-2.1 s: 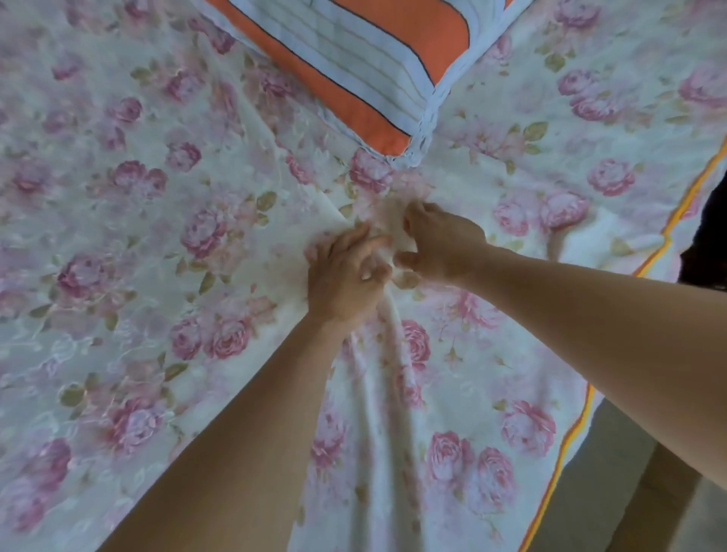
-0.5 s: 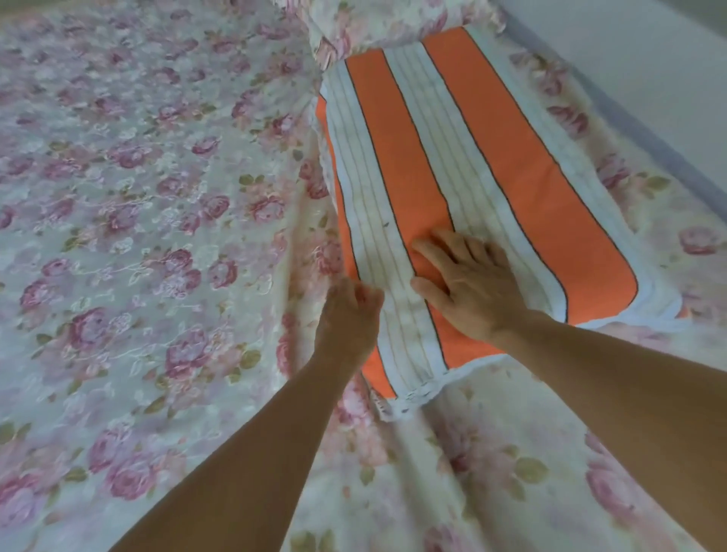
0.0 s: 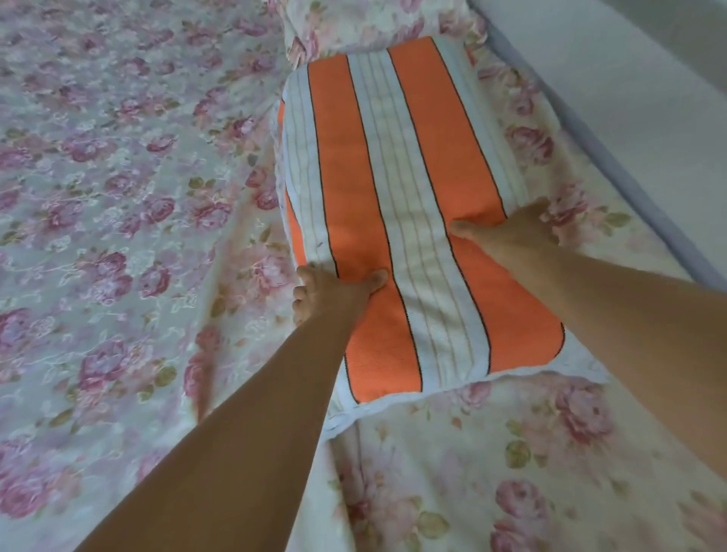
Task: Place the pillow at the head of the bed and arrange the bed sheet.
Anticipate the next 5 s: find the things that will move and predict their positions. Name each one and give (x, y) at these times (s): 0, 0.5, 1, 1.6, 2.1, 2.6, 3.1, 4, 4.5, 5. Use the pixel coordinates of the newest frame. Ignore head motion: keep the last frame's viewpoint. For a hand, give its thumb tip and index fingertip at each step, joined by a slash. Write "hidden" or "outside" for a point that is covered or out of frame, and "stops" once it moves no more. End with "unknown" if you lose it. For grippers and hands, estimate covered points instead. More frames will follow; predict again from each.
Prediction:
orange and white striped pillow: (409, 222) (413, 224) (230, 262) (49, 353) (8, 352) stops
pink floral bed sheet with orange trim: (216, 273) (216, 273) (216, 273) (216, 273) (216, 273) (325, 321) (349, 350) (368, 343) (396, 329) (434, 313)
left hand: (387, 268)/(310, 270) (323, 254)/(293, 246) outside outside outside (271, 462)/(264, 416) (414, 503)/(395, 443) outside/(578, 506) outside/(678, 510) outside

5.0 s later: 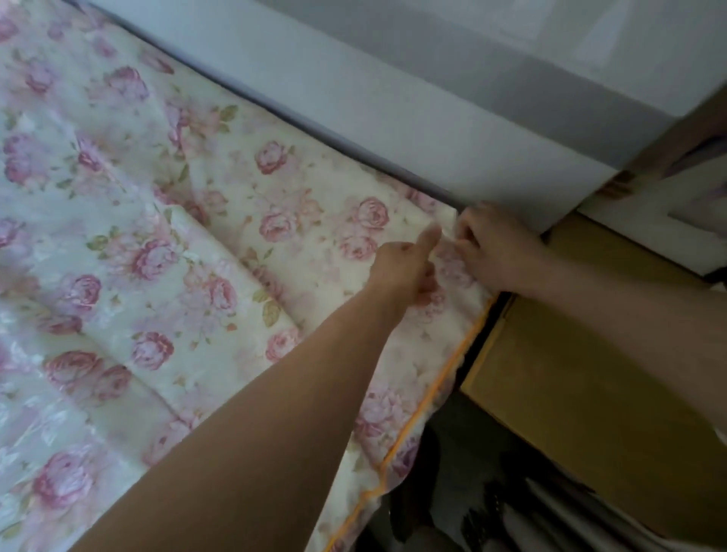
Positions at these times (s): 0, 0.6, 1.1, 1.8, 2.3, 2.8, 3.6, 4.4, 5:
pink floral bed sheet with orange trim: (204, 279) (254, 261) (248, 260) (257, 236) (165, 292) (46, 396) (72, 381) (91, 335) (139, 278)
left hand: (445, 227)/(437, 259) (476, 214)/(469, 216) (461, 210)/(455, 227) (451, 207)/(458, 212) (349, 253)/(348, 212) (124, 338)/(108, 307) (86, 354)/(53, 335) (158, 245)/(129, 222) (230, 201)/(205, 172)
right hand: (461, 238)/(466, 244) (502, 225)/(494, 229) (514, 215)/(491, 222) (440, 236)/(445, 236) (429, 230)/(429, 200) (192, 347)/(182, 316) (180, 238)/(210, 203) (221, 164)/(250, 130) (283, 128)/(287, 105)

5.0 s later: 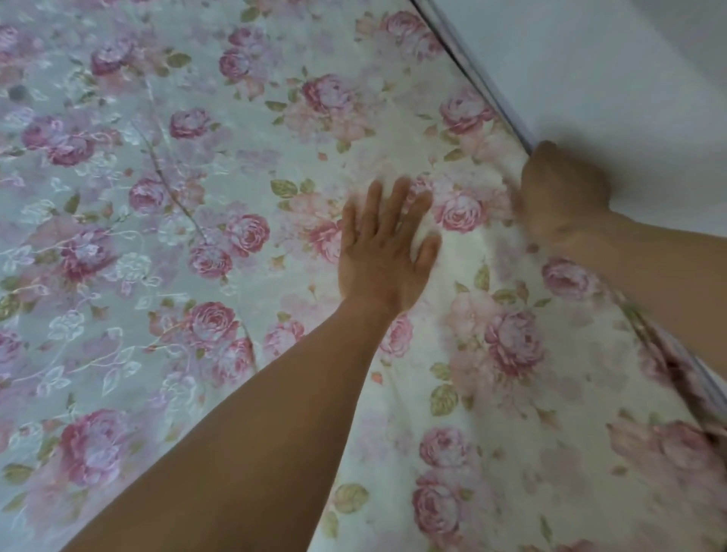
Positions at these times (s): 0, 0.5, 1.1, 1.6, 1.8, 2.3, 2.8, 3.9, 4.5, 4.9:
pink floral bed sheet with orange trim: (295, 273) (334, 263) (352, 233) (311, 259) (264, 271) (267, 287) (287, 216) (209, 156) (215, 143) (270, 162)
left hand: (431, 235)/(419, 186) (532, 237)/(515, 182) (554, 205)/(539, 208) (467, 225)/(459, 189) (403, 199)/(402, 173) (249, 227)/(218, 190) (294, 116)/(283, 74) (286, 97)/(265, 55) (292, 75)/(270, 35) (293, 78)/(272, 39)
right hand: (532, 183)/(554, 160) (577, 210)/(576, 185) (542, 238)/(539, 246) (524, 235)/(555, 242) (428, 235)/(448, 193) (303, 261)/(308, 213) (400, 164)/(430, 123) (321, 31)/outside outside/(404, 6) (343, 67)/(371, 28)

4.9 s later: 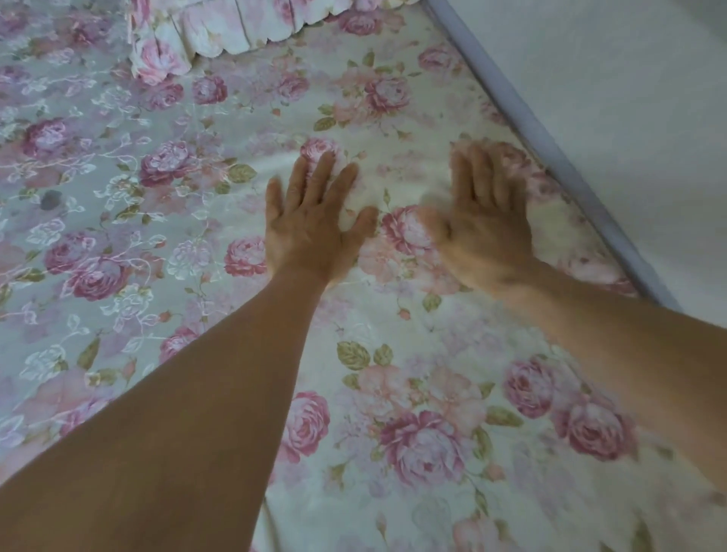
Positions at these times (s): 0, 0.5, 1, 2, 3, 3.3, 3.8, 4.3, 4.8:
pink floral bed sheet with orange trim: (329, 296) (352, 329) (327, 324) (355, 405) (270, 402) (132, 367) stops
left hand: (371, 206)/(349, 158) (374, 229)/(353, 186) (509, 368)/(477, 299) outside outside outside outside outside outside
right hand: (434, 202)/(468, 156) (475, 246)/(499, 198) (615, 339)/(647, 313) outside outside outside outside outside outside

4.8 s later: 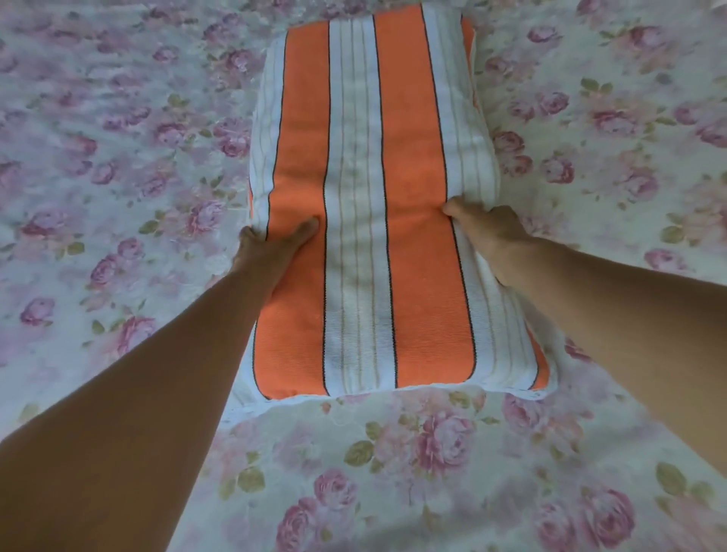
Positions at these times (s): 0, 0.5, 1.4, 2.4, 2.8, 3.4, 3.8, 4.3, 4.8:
orange and white striped pillow: (369, 205) (481, 224) outside outside outside outside outside hidden hidden
pink floral bed sheet with orange trim: (523, 211) (523, 211) (523, 211) (523, 211) (523, 211) (523, 211) (435, 281) (377, 297) (340, 274)
left hand: (314, 217)/(259, 228) (441, 236)/(363, 239) outside outside unknown
right hand: (438, 197)/(469, 214) (598, 154)/(590, 196) outside outside unknown

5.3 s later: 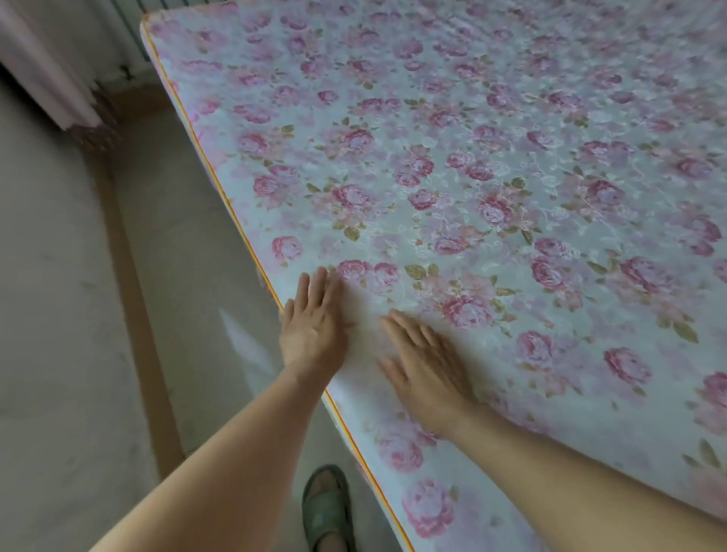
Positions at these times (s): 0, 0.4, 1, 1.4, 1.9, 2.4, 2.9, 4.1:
pink floral bed sheet with orange trim: (477, 228) (457, 239) (425, 220) (409, 194) (370, 163) (333, 112) (312, 105) (267, 48)
left hand: (328, 309)/(329, 268) (424, 279)/(419, 262) (437, 211)/(431, 202) (336, 201)/(335, 178) (298, 167)/(293, 149) (315, 159)/(317, 138) (265, 100)/(254, 86) (227, 51)/(224, 39)
right hand: (383, 354)/(384, 317) (449, 246)/(451, 224) (403, 250)/(403, 242) (394, 227)/(393, 212) (377, 199)/(418, 186) (335, 156)/(365, 143) (278, 103)/(296, 87) (238, 53)/(247, 41)

